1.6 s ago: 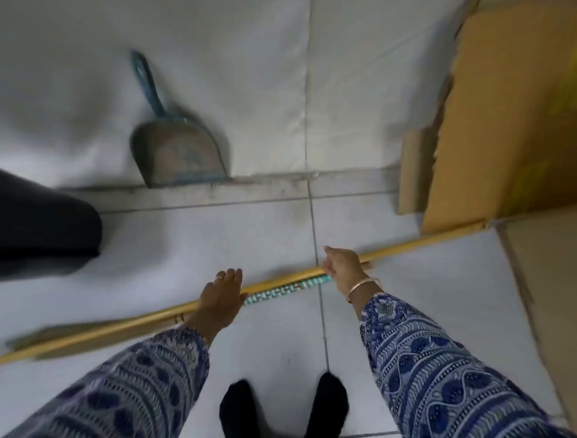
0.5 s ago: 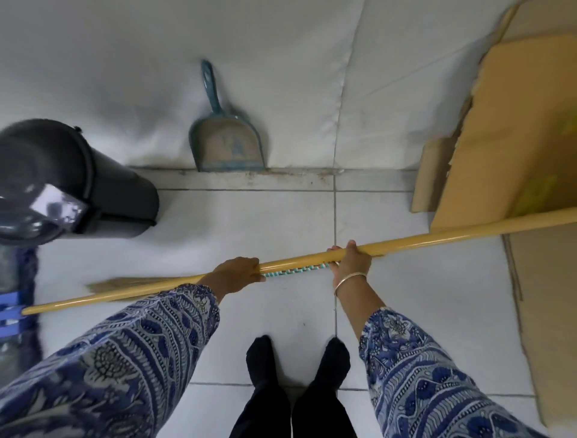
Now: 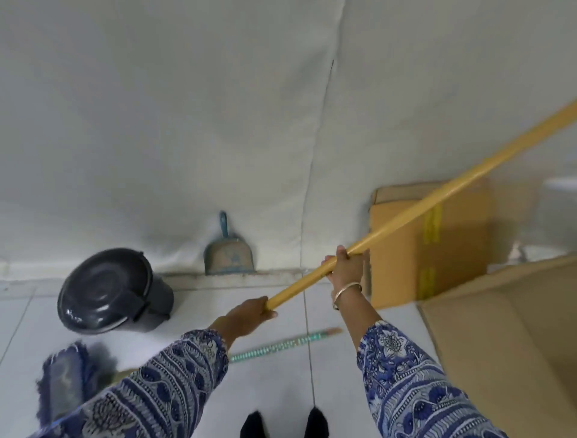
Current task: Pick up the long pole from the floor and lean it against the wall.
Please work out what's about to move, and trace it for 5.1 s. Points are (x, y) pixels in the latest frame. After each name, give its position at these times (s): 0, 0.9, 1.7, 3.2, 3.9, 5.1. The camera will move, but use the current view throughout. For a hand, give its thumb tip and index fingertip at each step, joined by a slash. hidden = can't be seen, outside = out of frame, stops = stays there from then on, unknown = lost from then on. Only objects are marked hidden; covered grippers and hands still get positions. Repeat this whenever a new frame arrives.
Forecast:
mop with long yellow pole: (302, 284) hidden hidden outside outside outside
left hand: (277, 314)/(266, 315) outside outside outside outside outside

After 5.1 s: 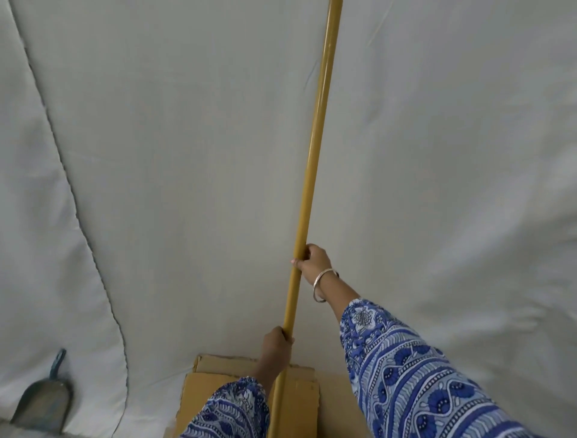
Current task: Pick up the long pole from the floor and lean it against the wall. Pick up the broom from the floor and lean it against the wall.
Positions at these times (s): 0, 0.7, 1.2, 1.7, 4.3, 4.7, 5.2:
mop with long yellow pole: (298, 257) (285, 245) (287, 246) (275, 336) stops
left hand: (290, 336)/(290, 339) (279, 323)/(279, 326) (277, 329)/(276, 330) (233, 345)/(228, 333) outside outside outside
right hand: (290, 261)/(296, 255) (281, 254)/(283, 249) (280, 254)/(289, 244) (298, 251)/(302, 257) outside outside/(1, 404) (55, 437)/(86, 437)

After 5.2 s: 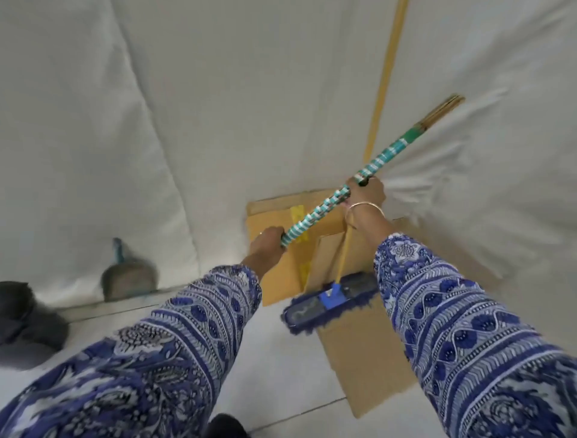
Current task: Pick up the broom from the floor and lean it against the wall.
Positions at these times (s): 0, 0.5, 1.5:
straw broom with green striped handle: (288, 238) (400, 223) (415, 218)
left hand: (285, 248)/(282, 242) (390, 235)/(388, 233) (409, 228)/(405, 229)
right hand: (344, 181)/(349, 183) (435, 169)/(436, 169) (418, 194)/(417, 192)

